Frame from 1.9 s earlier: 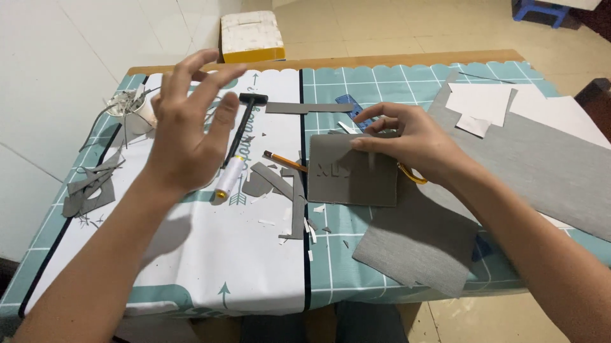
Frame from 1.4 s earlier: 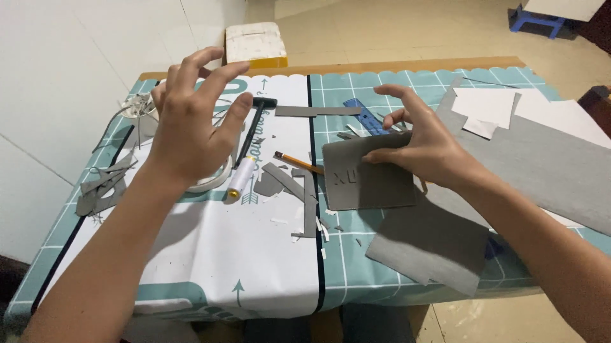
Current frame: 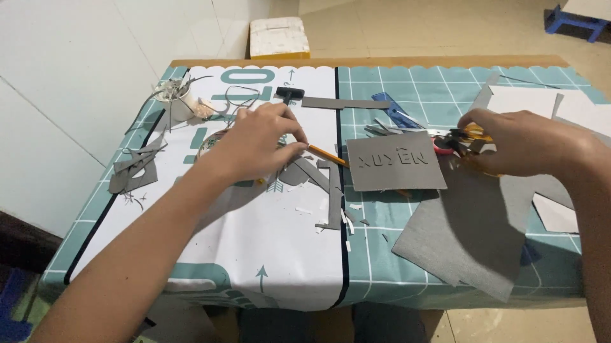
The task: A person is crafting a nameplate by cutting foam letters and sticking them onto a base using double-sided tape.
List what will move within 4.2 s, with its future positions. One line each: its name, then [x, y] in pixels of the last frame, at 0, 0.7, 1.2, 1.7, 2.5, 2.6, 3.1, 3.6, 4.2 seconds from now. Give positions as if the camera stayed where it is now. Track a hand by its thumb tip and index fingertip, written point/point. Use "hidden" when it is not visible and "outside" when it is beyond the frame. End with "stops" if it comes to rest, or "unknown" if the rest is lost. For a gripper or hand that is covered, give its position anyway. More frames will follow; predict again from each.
orange-handled scissors: [460, 139] [469, 119] [432, 107] [420, 105] [379, 154] [377, 154] [379, 160] [379, 161] [378, 173]
tiny gray foam piece: hidden hidden hidden hidden [321, 113] [324, 114] [326, 124] [325, 129] [322, 147]
left hand: [304, 146]/[304, 150] [317, 144]/[327, 138] [351, 220]/[351, 213] [337, 135]/[334, 136] [319, 121]/[295, 92] [319, 130]/[298, 93] [322, 133]/[303, 97] [305, 123]/[319, 112] [322, 158]/[332, 143]
right hand: [464, 164]/[465, 129] [480, 140]/[477, 122] [435, 128]/[439, 104] [413, 125]/[411, 96] [401, 168]/[367, 145] [401, 169]/[369, 147] [400, 175]/[371, 151] [404, 173]/[373, 154] [398, 187]/[369, 168]

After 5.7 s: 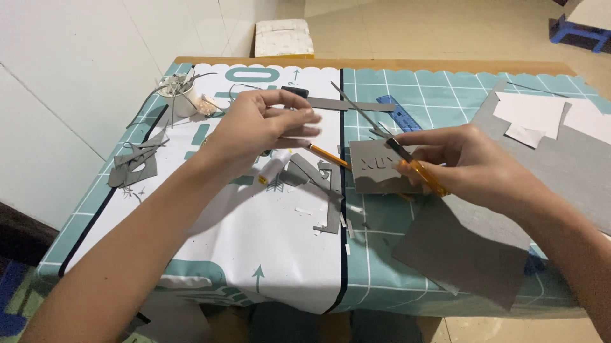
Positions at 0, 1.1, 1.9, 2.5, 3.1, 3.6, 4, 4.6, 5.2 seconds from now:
orange-handled scissors: [393, 144] [377, 156] [382, 165] [379, 165] [378, 164] [377, 165] [376, 163] [380, 153] [376, 154]
tiny gray foam piece: hidden [308, 89] [308, 101] [317, 115] [315, 115] [320, 118] [320, 120] [327, 106] [326, 116]
left hand: [313, 111]/[312, 114] [300, 96]/[306, 85] [303, 111]/[316, 97] [314, 122]/[328, 114] [313, 121]/[326, 113] [318, 123]/[334, 120] [318, 127]/[334, 118] [319, 116]/[325, 118] [321, 119]/[329, 119]
right hand: [399, 167]/[386, 144] [396, 185]/[369, 153] [407, 193]/[377, 163] [402, 192]/[371, 163] [407, 187]/[375, 162] [398, 193]/[368, 164] [398, 188]/[367, 163] [397, 179]/[370, 144] [388, 179]/[369, 145]

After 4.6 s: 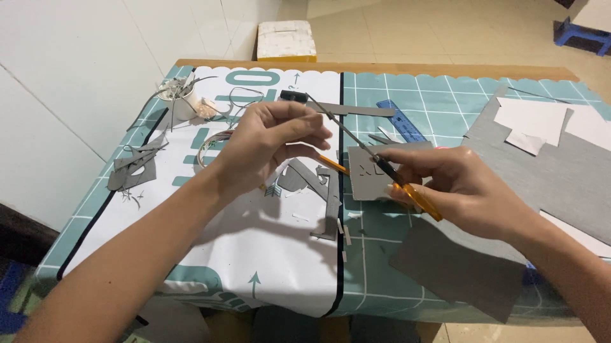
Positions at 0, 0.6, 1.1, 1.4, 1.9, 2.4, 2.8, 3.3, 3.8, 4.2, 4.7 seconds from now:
orange-handled scissors: [380, 162] [375, 163] [373, 165] [386, 153] [459, 146] [458, 126] [430, 115] [414, 119] [411, 130] stops
roll of white double-sided tape: [217, 151] [217, 151] [217, 151] [217, 151] [217, 151] [217, 151] [226, 156] [270, 127] [380, 169] [382, 175] [377, 178]
tiny gray foam piece: [327, 115] [325, 125] [331, 127] [332, 121] [297, 206] [297, 203] [296, 209] [296, 209] hidden hidden hidden
left hand: [318, 124]/[324, 127] [321, 127]/[328, 126] [328, 130]/[333, 126] [328, 125]/[332, 126] [291, 203]/[284, 213] [293, 197]/[296, 208] [246, 133]/[248, 142] [262, 160]/[270, 110] [348, 205]/[367, 166] [350, 193]/[354, 171] [351, 194]/[354, 167]
right hand: [397, 188]/[370, 153] [388, 188]/[369, 153] [387, 187]/[362, 152] [400, 181]/[381, 140] [453, 155]/[458, 148] [459, 141]/[461, 127] [437, 141]/[442, 91] [415, 147]/[422, 104] [407, 156]/[397, 116] [404, 153]/[397, 119] [404, 154]/[394, 126]

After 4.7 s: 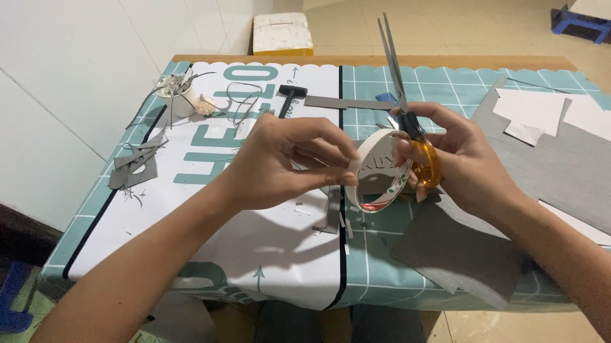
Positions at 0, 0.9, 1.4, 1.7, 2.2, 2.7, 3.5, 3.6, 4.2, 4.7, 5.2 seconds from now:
orange-handled scissors: [407, 122] [405, 123] [402, 123] [402, 123] [403, 125] [404, 124] [414, 115] [413, 119] [398, 144] stops
roll of white double-sided tape: [380, 171] [379, 172] [381, 173] [380, 174] [380, 175] [382, 173] [326, 112] [322, 109] [329, 136] stops
left hand: [352, 187]/[355, 160] [353, 182]/[361, 153] [355, 186]/[366, 143] [354, 185]/[353, 164] [355, 192]/[358, 162] [353, 190]/[347, 159] [343, 145]/[329, 86] [341, 143]/[327, 89] [346, 164]/[337, 118] [347, 167]/[339, 125] [346, 168]/[337, 127]
right hand: [404, 146]/[394, 118] [404, 147]/[391, 126] [403, 149]/[390, 125] [403, 149]/[390, 127] [402, 151]/[391, 128] [402, 149]/[390, 125] [413, 142]/[412, 109] [417, 148]/[409, 112] [421, 161]/[393, 130] [421, 164]/[393, 132] [414, 164]/[394, 134]

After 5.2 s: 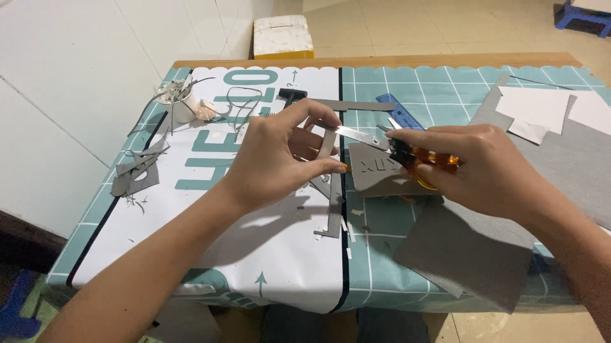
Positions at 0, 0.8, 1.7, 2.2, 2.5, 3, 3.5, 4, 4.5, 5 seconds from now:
orange-handled scissors: [397, 149] [461, 117] [468, 147] stops
roll of white double-sided tape: [326, 146] hidden [216, 161] stops
tiny gray foam piece: hidden hidden [298, 202] [303, 207] [327, 197] [334, 177] [347, 155] [347, 150] [343, 156] [346, 151]
small snippet of white tape: hidden hidden hidden hidden hidden hidden hidden [332, 138] [336, 151] [334, 136]
left hand: [346, 172]/[336, 131] [237, 129]/[242, 57] [296, 202]/[315, 166] [296, 204]/[321, 169] [320, 201]/[331, 150] [332, 182]/[334, 128] [347, 163]/[345, 110] [333, 140]/[341, 136] [338, 153]/[346, 141] [334, 139]/[337, 137]
right hand: [415, 166]/[394, 136] [455, 135]/[472, 101] [456, 155]/[474, 132] [417, 138]/[421, 109] [346, 180]/[336, 176] [338, 178]/[333, 195] [354, 156]/[342, 159] [355, 150]/[344, 154] [351, 156]/[338, 159] [355, 152]/[344, 157]

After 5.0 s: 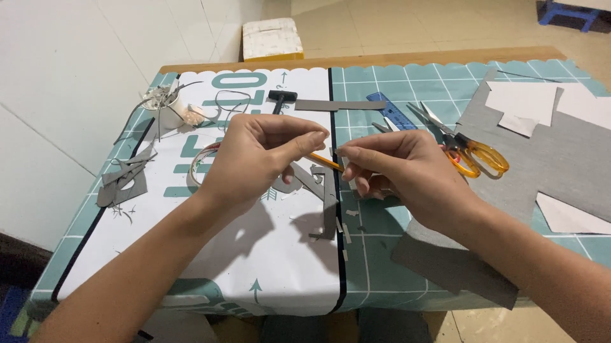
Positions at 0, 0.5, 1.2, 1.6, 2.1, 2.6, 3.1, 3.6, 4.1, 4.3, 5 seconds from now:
tiny gray foam piece: [337, 151] [332, 159] hidden hidden hidden hidden hidden [338, 172] [332, 163] [332, 165] [339, 155]
small snippet of white tape: [325, 135] [329, 151] hidden hidden hidden hidden hidden [334, 145] [312, 134] [313, 139] [338, 155]
left hand: [325, 139]/[328, 136] [329, 153]/[336, 129] [310, 135]/[309, 119] [313, 135]/[309, 123] [315, 140]/[311, 122] [317, 139]/[310, 119] [317, 139]/[309, 118] [334, 180]/[331, 119] [328, 162]/[302, 104] [328, 166]/[306, 106] [334, 158]/[321, 112]
right hand: [346, 151]/[335, 157] [343, 159]/[329, 163] [334, 208]/[328, 206] [340, 224]/[334, 225] [340, 228]/[339, 231] [340, 233]/[342, 236] [339, 240]/[338, 237] [346, 167]/[341, 169] [353, 156]/[344, 150] [339, 167]/[330, 166] [346, 153]/[334, 163]

